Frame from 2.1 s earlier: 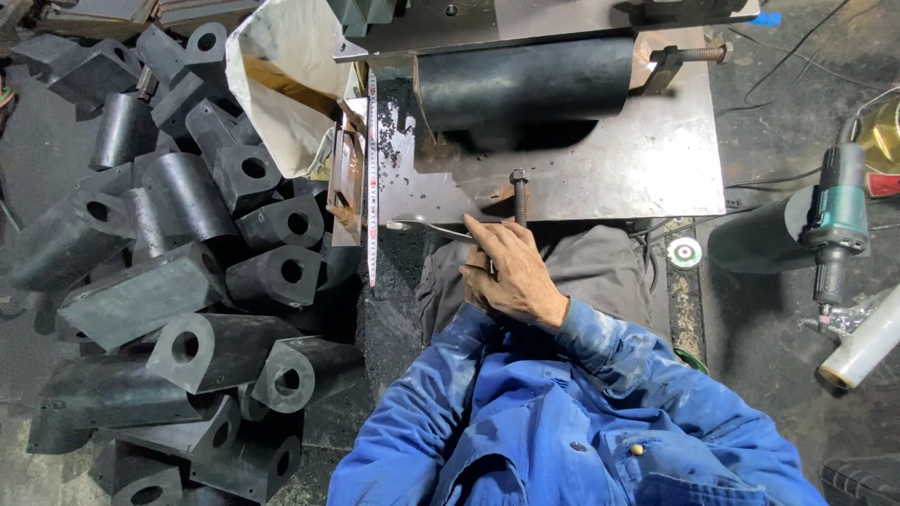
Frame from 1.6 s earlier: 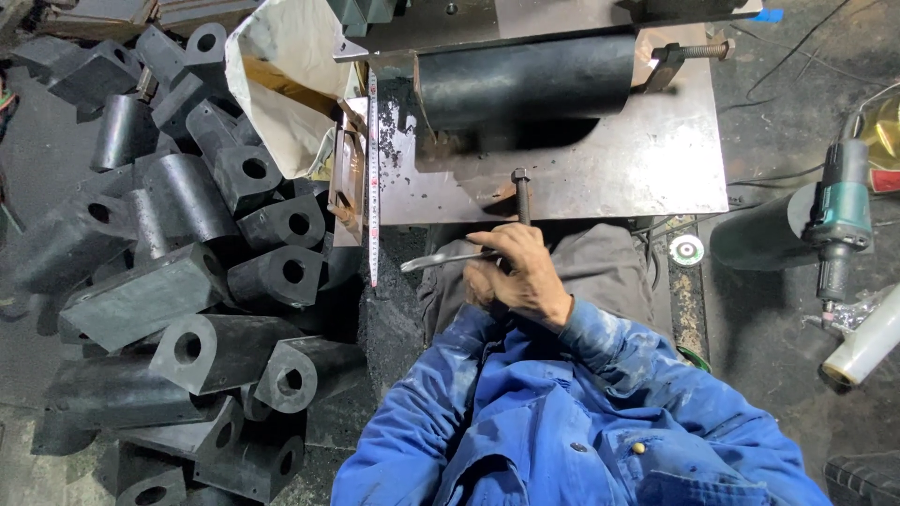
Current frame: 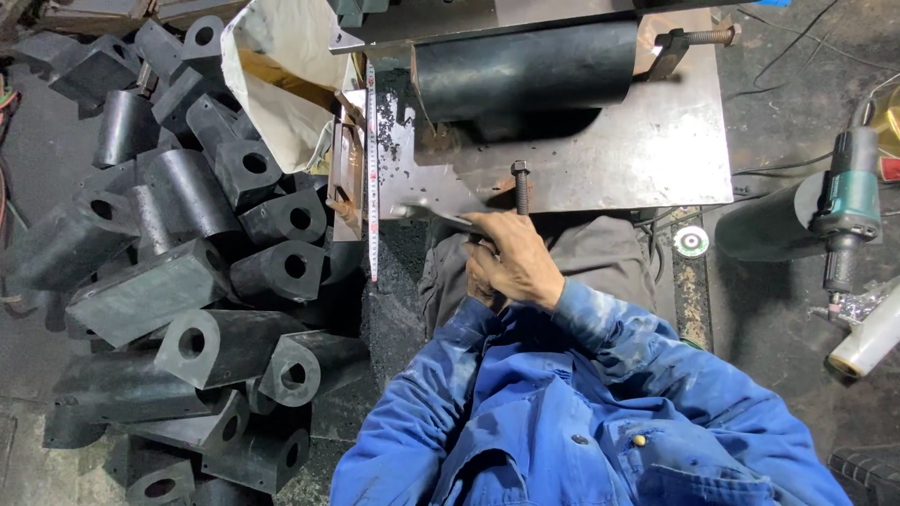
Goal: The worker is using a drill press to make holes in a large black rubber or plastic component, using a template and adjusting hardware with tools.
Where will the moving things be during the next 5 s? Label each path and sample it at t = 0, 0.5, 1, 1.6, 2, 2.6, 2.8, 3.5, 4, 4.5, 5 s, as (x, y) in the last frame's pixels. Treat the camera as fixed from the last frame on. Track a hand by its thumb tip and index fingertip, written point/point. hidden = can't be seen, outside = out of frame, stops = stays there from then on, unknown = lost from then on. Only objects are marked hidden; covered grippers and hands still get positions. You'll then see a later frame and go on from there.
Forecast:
steel open-end wrench: (447, 219) (549, 229) (606, 223) (584, 222) (441, 250) (451, 280) (524, 248) (604, 227) (595, 228) (599, 241) (540, 235)
left hand: (520, 251)/(509, 228) (529, 248)/(522, 227) (535, 249)/(525, 227) (527, 249)/(519, 229) (497, 257)/(511, 231) (498, 252)/(509, 242) (520, 248)/(513, 236) (529, 249)/(514, 239) (532, 250)/(512, 241) (525, 249)/(512, 242) (519, 251)/(510, 238)
right hand: (471, 247)/(468, 213) (533, 244)/(532, 229) (579, 222)/(575, 221) (551, 233)/(559, 218) (463, 272)/(458, 233) (474, 277)/(478, 257) (510, 254)/(516, 237) (555, 230)/(549, 231) (560, 228)/(548, 231) (541, 245)/(550, 219) (511, 248)/(519, 228)

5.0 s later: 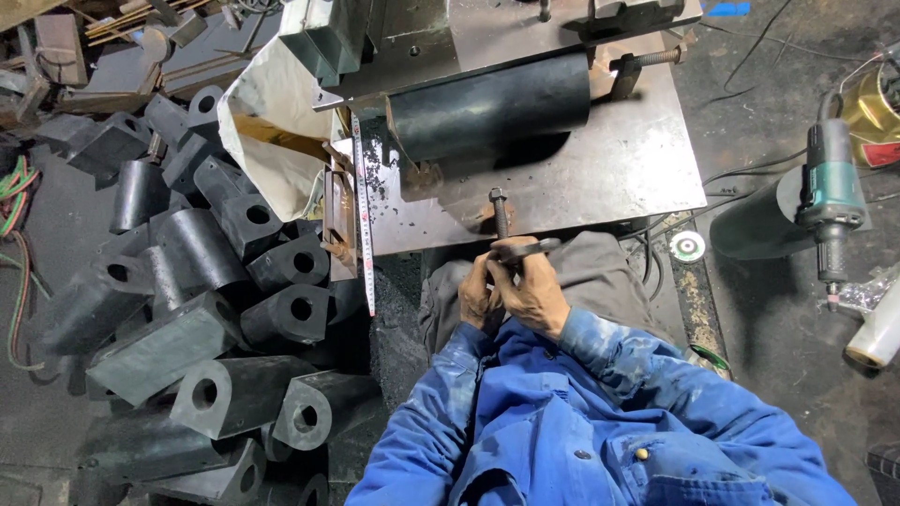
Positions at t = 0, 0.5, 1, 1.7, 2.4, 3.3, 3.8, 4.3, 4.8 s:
steel open-end wrench: (523, 250) (435, 278) (458, 298) (578, 238) (490, 245) (573, 238) (583, 226) (578, 234) (558, 237)
left hand: (507, 268)/(498, 257) (505, 283)/(499, 265) (506, 289)/(496, 270) (518, 268)/(506, 252) (495, 275)/(484, 253) (503, 270)/(490, 252) (492, 263)/(489, 256) (489, 262)/(491, 260) (494, 267)/(496, 260)
right hand: (494, 265)/(499, 245) (469, 283)/(472, 267) (481, 290)/(485, 271) (543, 240)/(530, 253) (485, 255)/(490, 242) (525, 240)/(521, 240) (560, 226)/(551, 231) (556, 233)/(544, 236) (521, 247)/(511, 244)

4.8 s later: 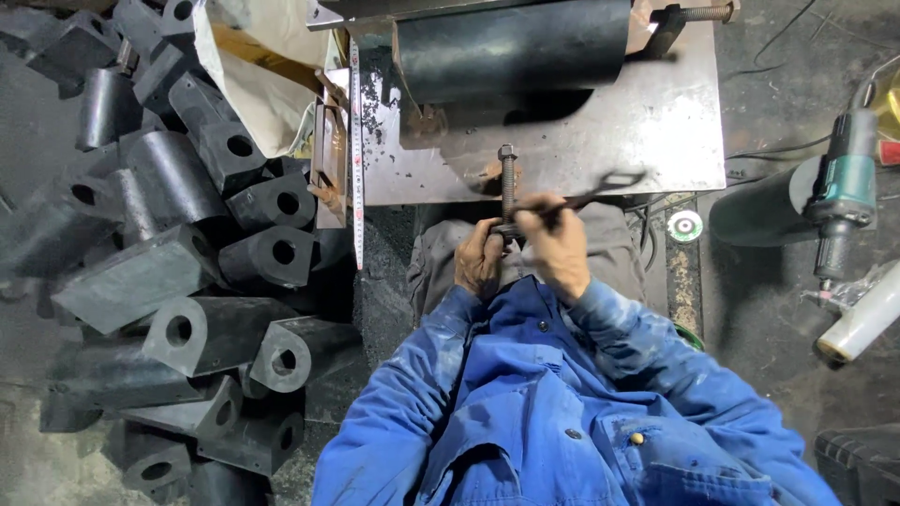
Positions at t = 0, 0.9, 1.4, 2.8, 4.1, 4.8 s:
steel open-end wrench: (570, 204) (591, 224) (597, 219) (503, 203) (581, 229) (640, 148)
long rusty hex bolt: (508, 188) (499, 202) (496, 224) (523, 191) (518, 207) (521, 211)
left hand: (496, 232)/(499, 222) (506, 245)/(503, 233) (527, 233)/(519, 238) (534, 18)/outside (550, 60)/(528, 1) (536, 46)/(523, 1)
right hand: (528, 214)/(518, 209) (548, 221)/(542, 224) (575, 214)/(556, 221) (498, 224)/(487, 194) (538, 245)/(532, 256) (623, 161)/(623, 160)

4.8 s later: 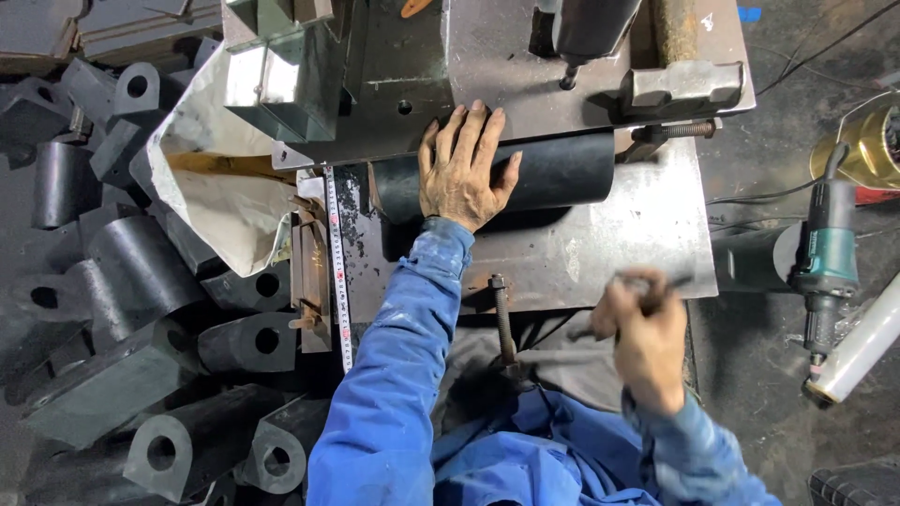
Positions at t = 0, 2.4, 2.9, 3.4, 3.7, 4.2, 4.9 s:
steel open-end wrench: (633, 306) (607, 247) stops
sledgehammer with wooden handle: (683, 89) hidden (664, 98) (671, 70) (692, 73) stops
left hand: (516, 154)/(499, 108) (517, 158)/(486, 121) stops

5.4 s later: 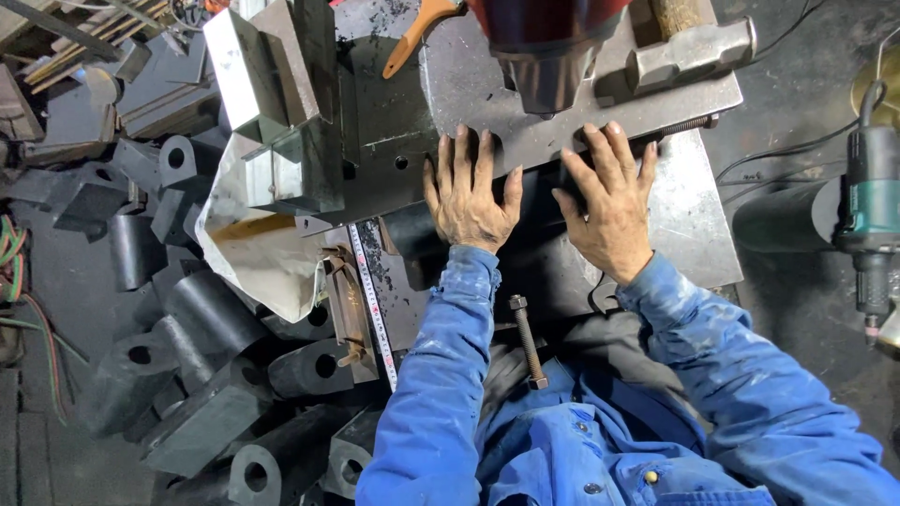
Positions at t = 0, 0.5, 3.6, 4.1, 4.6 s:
right hand: (557, 196)/(561, 153) (549, 204)/(546, 165) unknown

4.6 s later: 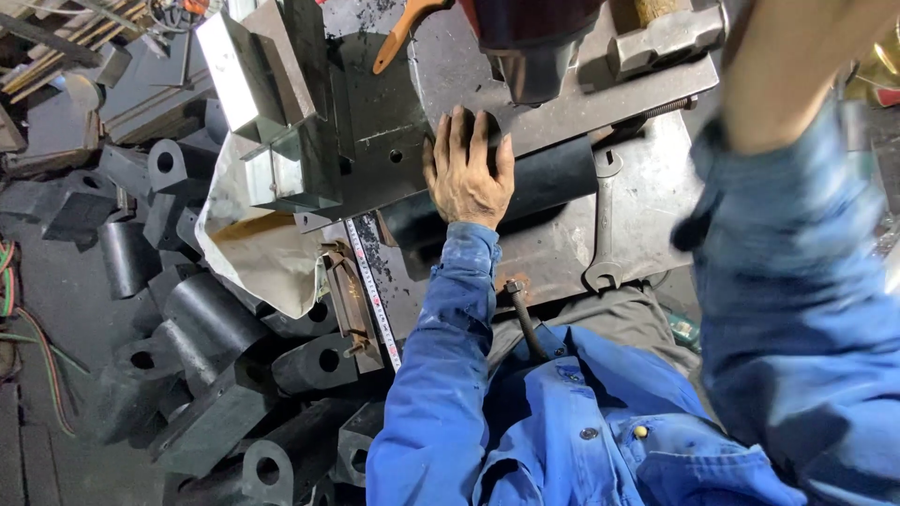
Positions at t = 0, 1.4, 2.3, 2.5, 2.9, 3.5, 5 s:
steel open-end wrench: (605, 221) (586, 273) (576, 245) (569, 245) (581, 245) (586, 267) (546, 289)
left hand: (506, 138)/(481, 115) (550, 245)/(526, 216) (526, 240)/(511, 237) (523, 244)/(499, 226) (526, 247)/(510, 229) (516, 277)/(517, 264) (554, 288)/(553, 278)
right hand: (691, 1)/outside (603, 312)/(594, 294) (641, 223)/(631, 209) (627, 223)/(617, 211) (646, 215)/(627, 214) (598, 259)/(585, 242) (573, 290)/(574, 256)

